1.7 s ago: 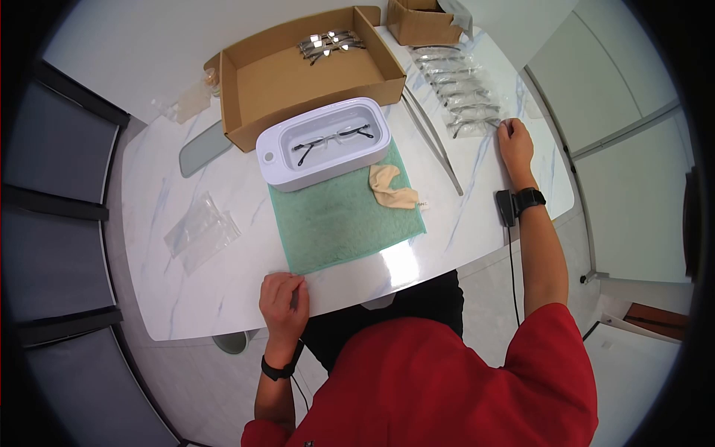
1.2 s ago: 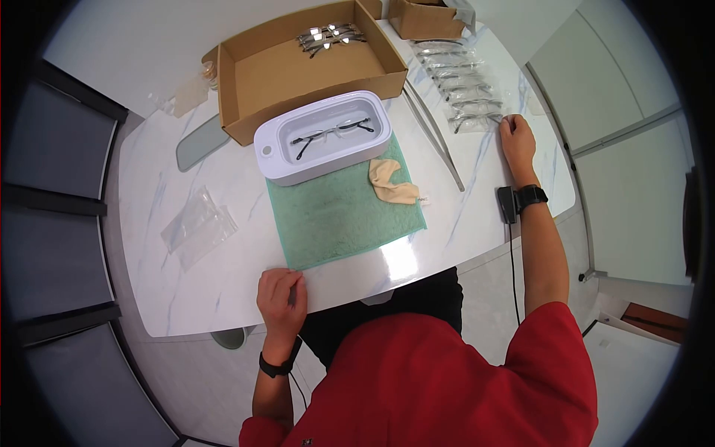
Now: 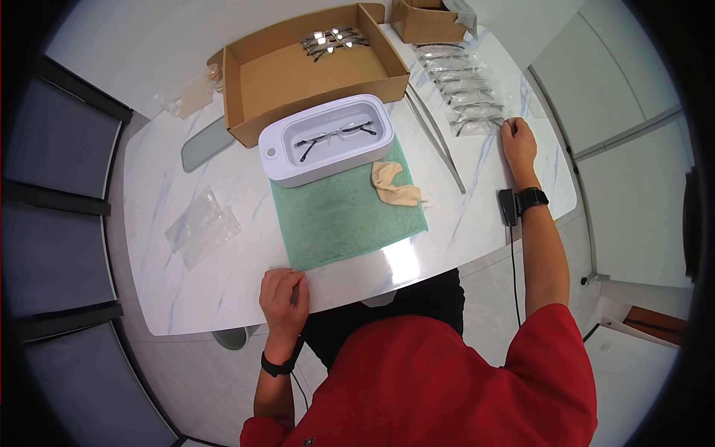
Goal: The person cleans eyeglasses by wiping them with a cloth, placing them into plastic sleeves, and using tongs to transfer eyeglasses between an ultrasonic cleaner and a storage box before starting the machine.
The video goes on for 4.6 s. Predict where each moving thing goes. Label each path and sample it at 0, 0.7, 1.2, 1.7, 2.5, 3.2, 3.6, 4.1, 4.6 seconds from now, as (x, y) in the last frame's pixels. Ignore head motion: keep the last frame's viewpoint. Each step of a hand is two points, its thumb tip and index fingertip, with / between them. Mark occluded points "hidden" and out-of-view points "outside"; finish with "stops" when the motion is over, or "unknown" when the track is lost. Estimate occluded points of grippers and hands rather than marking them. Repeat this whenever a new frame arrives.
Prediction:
left hand: (301, 280)/(300, 276) (301, 277)/(299, 277) (302, 278)/(301, 278) (295, 270)/(294, 271) (370, 341)/(365, 346) (347, 306)/(336, 279) (321, 288)/(309, 270) (303, 286)/(289, 272) (301, 283)/(289, 271)
right hand: (505, 123)/(507, 125) (504, 123)/(508, 125) (505, 124)/(507, 127) (503, 123)/(505, 124) (505, 123)/(505, 122) (504, 127)/(504, 126) (504, 124)/(505, 125) (502, 125)/(507, 122) (484, 147)/(487, 129)

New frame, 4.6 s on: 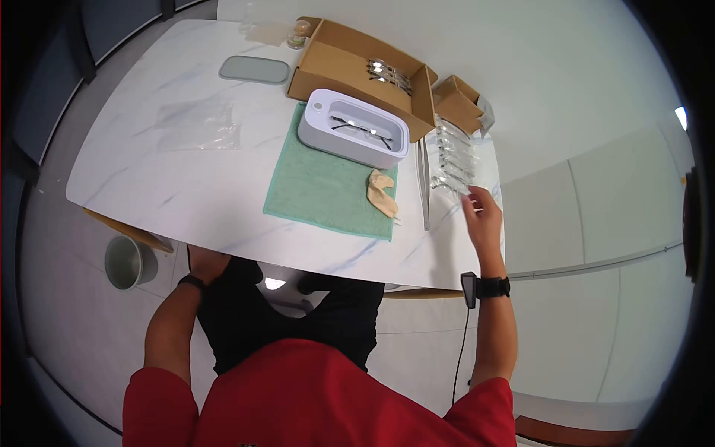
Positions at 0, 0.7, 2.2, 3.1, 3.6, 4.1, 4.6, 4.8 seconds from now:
long metal tongs: (425, 181) (421, 175) (410, 145) (395, 195) (470, 154) (439, 93) (431, 89) (432, 90)
dark thin-framed eyeglasses: (362, 130) (362, 130) (362, 128) (340, 173) (336, 182) stops
left hand: (234, 247)/(228, 230) (236, 247)/(232, 233) (238, 250)/(233, 237) (244, 262)/(241, 247) (251, 225)/(235, 228) (244, 204)/(234, 206) stops
right hand: (462, 199)/(469, 190) (419, 179)/(429, 161) (439, 165)/(436, 150) (434, 223)/(431, 206) (489, 183)/(493, 159) (454, 107)/(454, 101) (445, 102)/(443, 98) (444, 103)/(442, 98)

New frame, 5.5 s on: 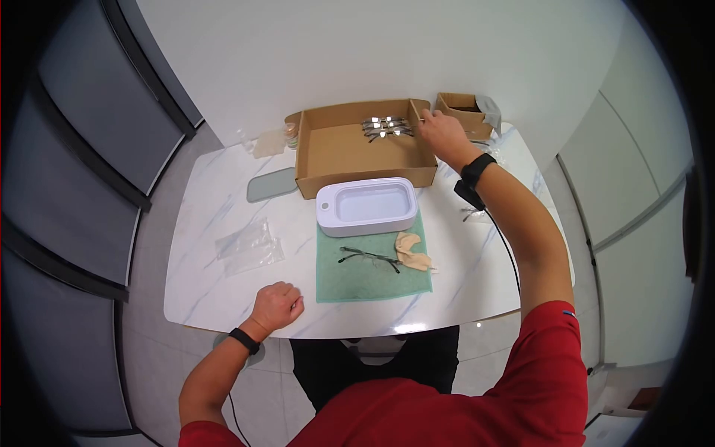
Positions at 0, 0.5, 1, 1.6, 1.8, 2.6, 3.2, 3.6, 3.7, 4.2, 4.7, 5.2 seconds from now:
long metal tongs: (413, 129) (424, 122) (425, 179) (446, 182) (472, 207) (449, 225) stops
dark thin-framed eyeglasses: (390, 134) (385, 126) (374, 172) (373, 201) stops
right hand: (429, 133)/(427, 131) (444, 130)/(443, 128) (468, 189)/(460, 175) (482, 203)/(472, 183) (501, 239)/(494, 218) (448, 233)/(451, 218) (335, 366)/(337, 358) (341, 369)/(343, 363) (343, 371)/(345, 365) (349, 381)/(346, 376) (359, 386)/(356, 382) (354, 384)/(352, 378)

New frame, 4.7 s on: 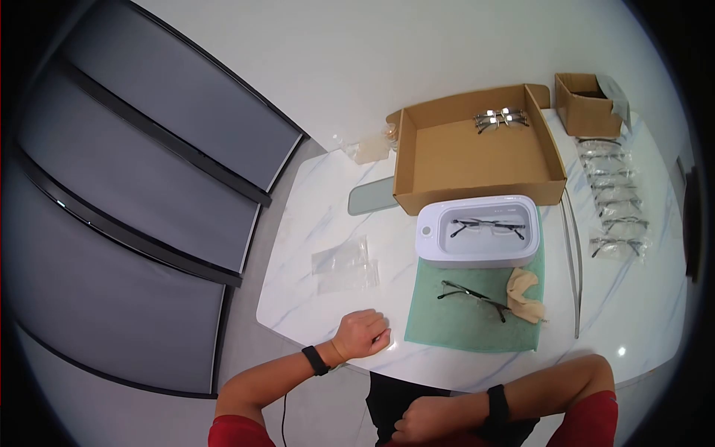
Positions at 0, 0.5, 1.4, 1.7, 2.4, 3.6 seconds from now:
left hand: (386, 330)/(379, 332) (386, 329)/(379, 332) (387, 330)/(376, 332) (390, 333)/(376, 332) (384, 329)/(377, 332) (386, 329)/(388, 316)

